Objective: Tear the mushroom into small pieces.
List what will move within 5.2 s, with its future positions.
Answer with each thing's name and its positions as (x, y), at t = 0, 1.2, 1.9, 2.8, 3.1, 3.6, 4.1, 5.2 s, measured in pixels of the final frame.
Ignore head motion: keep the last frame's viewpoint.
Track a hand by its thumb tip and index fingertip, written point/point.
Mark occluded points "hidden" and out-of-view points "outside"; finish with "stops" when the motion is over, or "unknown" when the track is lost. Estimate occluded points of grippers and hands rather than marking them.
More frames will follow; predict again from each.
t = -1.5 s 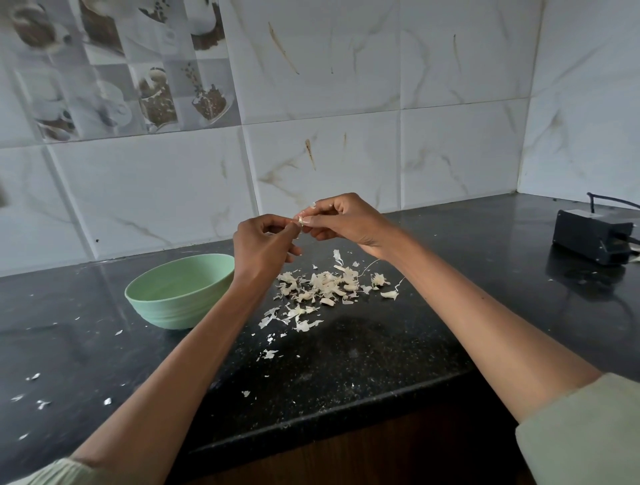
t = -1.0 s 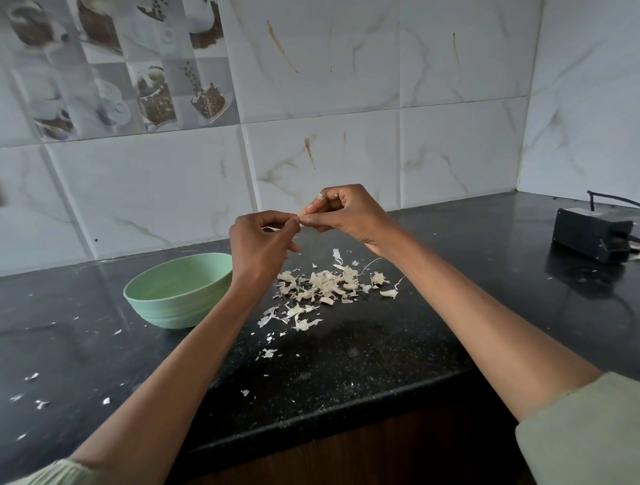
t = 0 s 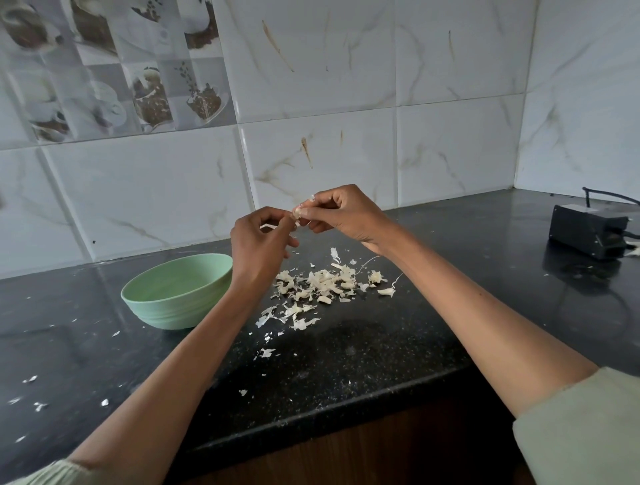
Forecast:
left hand: (289, 218)/(295, 223) (288, 211)/(281, 242) (237, 194)/(224, 238) (312, 234)/(311, 244) (310, 236)/(306, 237) (308, 239)/(307, 236) (308, 234)/(304, 239) (315, 255)/(315, 261)
right hand: (303, 213)/(299, 210) (299, 235)/(301, 227) (273, 237)/(279, 242) (319, 241)/(320, 243) (322, 235)/(324, 233) (320, 246)/(321, 235) (317, 233)/(318, 228) (351, 264)/(364, 265)

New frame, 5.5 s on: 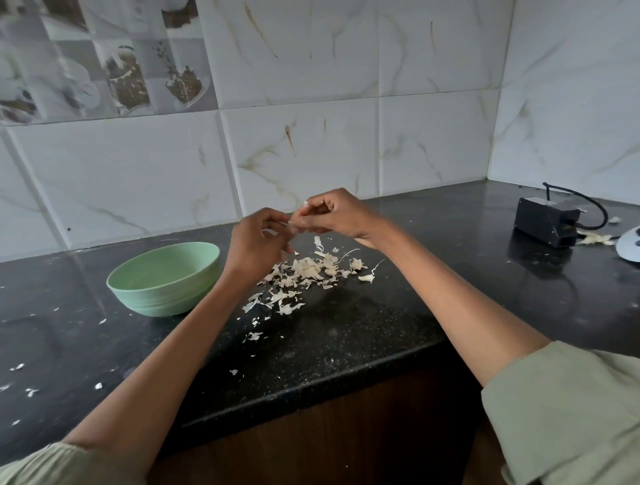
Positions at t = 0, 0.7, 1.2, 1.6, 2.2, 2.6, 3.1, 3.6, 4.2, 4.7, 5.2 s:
small pale piece (mushroom or garlic clove): (293, 220) (291, 206) (288, 218) (289, 214) (291, 215) (288, 215) (289, 216) (291, 218) (291, 217) (289, 215) (286, 212)
left hand: (296, 228)/(289, 224) (287, 210)/(293, 211) (286, 219)/(288, 222) (287, 219)/(285, 218) (286, 216)/(290, 220) (279, 218)/(286, 216) (285, 219)/(286, 219) (286, 221)/(288, 222) (288, 224)/(293, 221) (282, 220)/(287, 217) (277, 215)/(282, 213)
right hand: (299, 225)/(300, 221) (295, 212)/(301, 206) (290, 214)/(295, 206) (294, 213)/(299, 206) (300, 217)/(307, 209) (301, 203)/(300, 212) (295, 220)/(295, 222) (299, 220)/(300, 220) (293, 223)/(302, 221) (299, 214)/(300, 218) (290, 210)/(294, 217)

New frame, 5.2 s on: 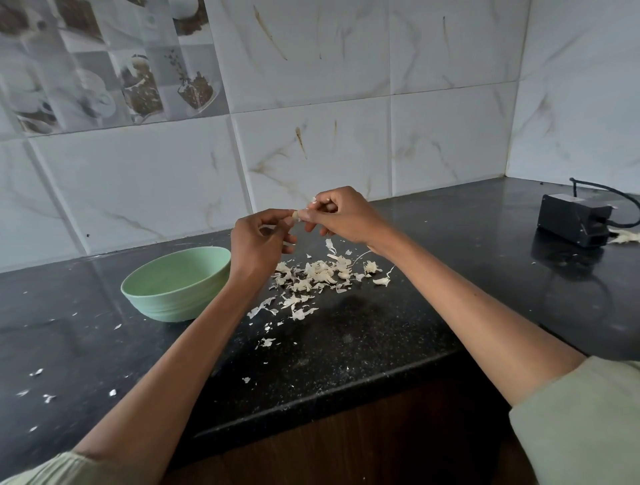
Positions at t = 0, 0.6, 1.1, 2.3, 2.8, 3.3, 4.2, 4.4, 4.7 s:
small pale piece (mushroom or garlic clove): (297, 215) (300, 219) (291, 215) (293, 235) (289, 231) (293, 236) stops
left hand: (288, 218)/(293, 215) (296, 221)/(300, 220) (291, 220)/(289, 221) (290, 233)/(296, 242) (284, 236)/(289, 234) (290, 231)/(292, 239) stops
right hand: (301, 212)/(305, 220) (304, 219)/(311, 224) (312, 209)/(316, 234) (295, 237)/(306, 251) (305, 235)/(312, 245) (308, 234)/(311, 249) (313, 255)/(317, 256) (318, 244)/(313, 249) (304, 251)/(322, 258)

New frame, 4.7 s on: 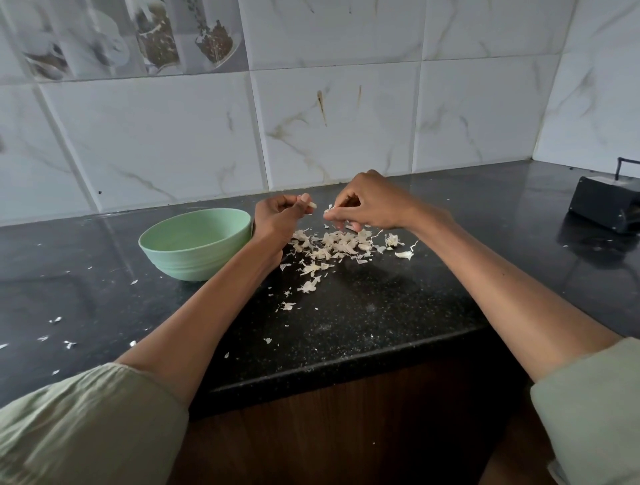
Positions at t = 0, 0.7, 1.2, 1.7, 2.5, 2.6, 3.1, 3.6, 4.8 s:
small pale piece (mushroom or garlic clove): (312, 205) (314, 205) (313, 202) (315, 195) (317, 187) (319, 183) (320, 187) (314, 192) (316, 192)
left hand: (309, 196)/(312, 205) (315, 196)/(314, 207) (313, 211)/(316, 210) (313, 203)/(319, 199) (312, 191)/(319, 193) (313, 188)/(319, 191) (313, 189)/(313, 192) (313, 193)/(316, 198) (311, 192)/(310, 192)
right hand: (325, 218)/(343, 227) (319, 208)/(330, 211) (316, 205)/(317, 212) (322, 187)/(336, 207) (319, 176)/(336, 202) (319, 174)/(335, 199) (324, 166)/(328, 196) (318, 188)/(325, 203) (314, 193)/(322, 189)

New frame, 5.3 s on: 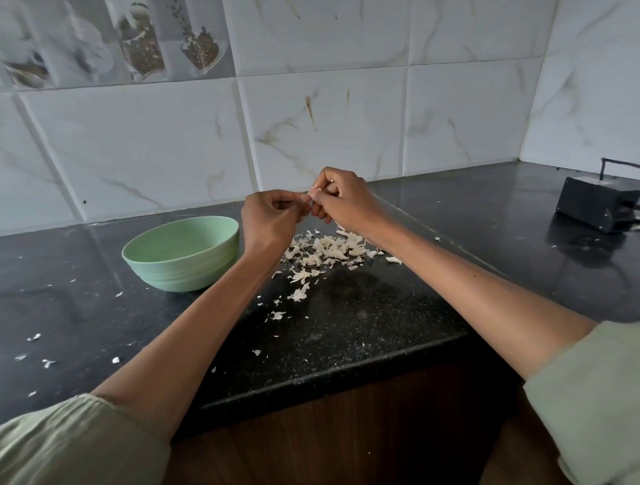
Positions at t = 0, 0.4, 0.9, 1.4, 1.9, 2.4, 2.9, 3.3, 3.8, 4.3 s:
small pale piece (mushroom or garlic clove): (309, 200) (315, 198) (307, 193) (302, 197) (301, 197) (307, 198) (123, 253) (124, 255) (302, 213) (294, 208)
left hand: (307, 195)/(305, 200) (316, 194)/(314, 197) (306, 190)/(302, 191) (299, 196)/(295, 195) (298, 193)/(296, 192) (295, 200)/(303, 198) (117, 253)/(128, 259) (117, 254)/(127, 259) (297, 213)/(303, 221) (284, 208)/(286, 208)
right hand: (316, 193)/(317, 197) (318, 196)/(313, 201) (310, 191)/(310, 195) (302, 201)/(301, 201) (301, 200)/(302, 204) (302, 198)/(310, 206) (211, 311)/(186, 311) (179, 360)/(193, 329) (317, 223)/(315, 213) (302, 210)/(297, 219)

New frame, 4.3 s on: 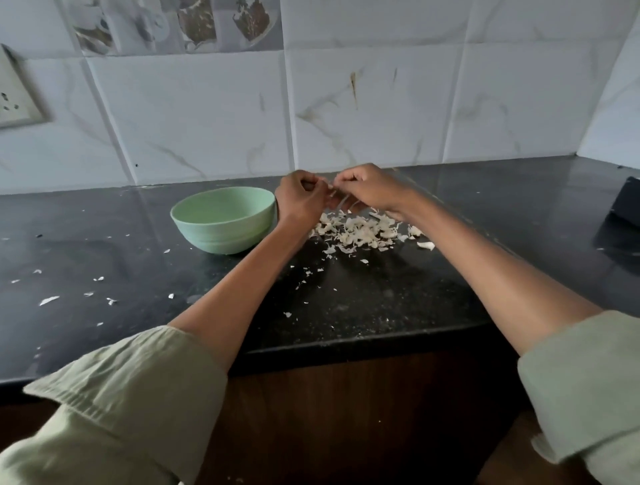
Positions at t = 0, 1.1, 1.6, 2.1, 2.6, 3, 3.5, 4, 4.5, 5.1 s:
left hand: (320, 185)/(322, 185) (333, 184)/(332, 185) (333, 186)/(331, 189) (331, 179)/(332, 182) (299, 159)/(302, 173) (244, 178)/(248, 180) (319, 181)/(331, 188) (354, 195)/(350, 190) (353, 193)/(340, 194) (341, 188)/(345, 197)
right hand: (337, 188)/(331, 197) (333, 195)/(343, 185) (333, 189)/(342, 187) (340, 197)/(345, 190) (348, 218)/(357, 209) (349, 206)/(349, 204) (332, 228)/(328, 222) (360, 191)/(364, 207) (350, 178)/(360, 199) (391, 196)/(399, 195)

